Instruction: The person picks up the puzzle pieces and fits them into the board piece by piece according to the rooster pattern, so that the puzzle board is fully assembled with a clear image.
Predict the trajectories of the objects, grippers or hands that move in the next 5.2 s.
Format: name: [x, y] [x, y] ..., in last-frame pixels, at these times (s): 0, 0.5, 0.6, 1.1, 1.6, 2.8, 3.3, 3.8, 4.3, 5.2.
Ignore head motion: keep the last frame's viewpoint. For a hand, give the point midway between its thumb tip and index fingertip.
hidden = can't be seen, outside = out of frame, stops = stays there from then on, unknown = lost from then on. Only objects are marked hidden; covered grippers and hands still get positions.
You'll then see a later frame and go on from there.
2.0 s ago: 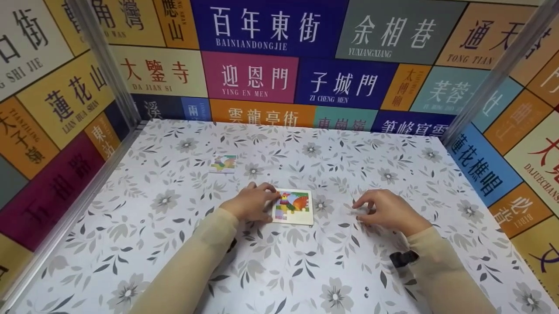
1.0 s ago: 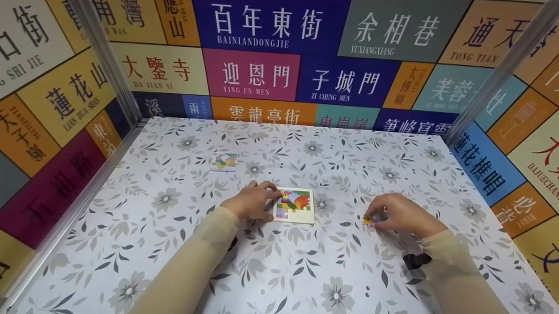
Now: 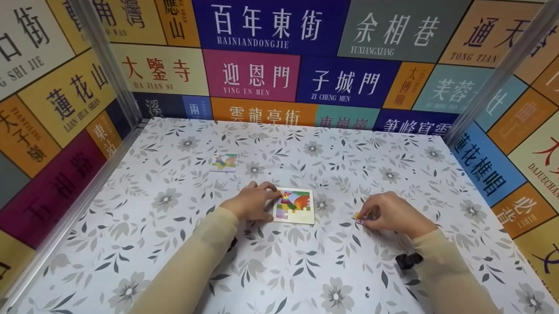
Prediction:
yellow and purple puzzle piece: [357, 217] [344, 214] [340, 214] [323, 212] [306, 212] [292, 212] stops
right hand: [365, 216] [351, 214] [347, 214] [331, 213] [314, 214] [299, 213] [302, 212] [317, 213] [334, 213] [364, 207]

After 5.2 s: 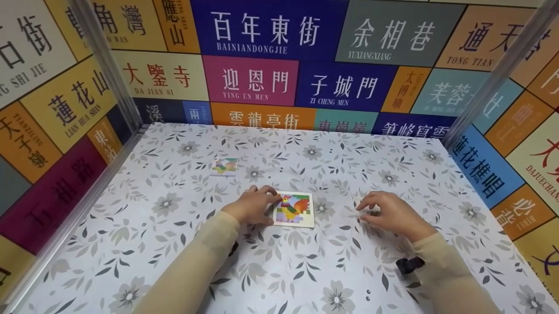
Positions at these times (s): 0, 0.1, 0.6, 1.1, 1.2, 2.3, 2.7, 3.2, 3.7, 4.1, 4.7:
green and purple puzzle piece: hidden hidden [374, 215] [376, 216] [375, 216] [373, 216] [366, 215] [360, 214] [347, 213] [339, 213] [322, 213]
right hand: [364, 210] [366, 210] [378, 213] [383, 214] [383, 214] [380, 215] [373, 214] [366, 214] [355, 214] [345, 214] [329, 214]

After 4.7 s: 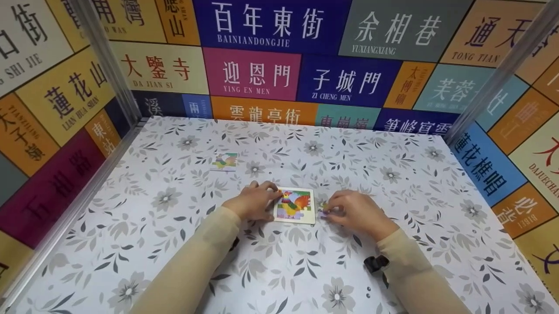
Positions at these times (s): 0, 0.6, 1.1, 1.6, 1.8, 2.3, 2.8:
green and purple puzzle piece: [323, 209] [309, 211] [307, 212] stops
right hand: [330, 211] [317, 214] [315, 213] stops

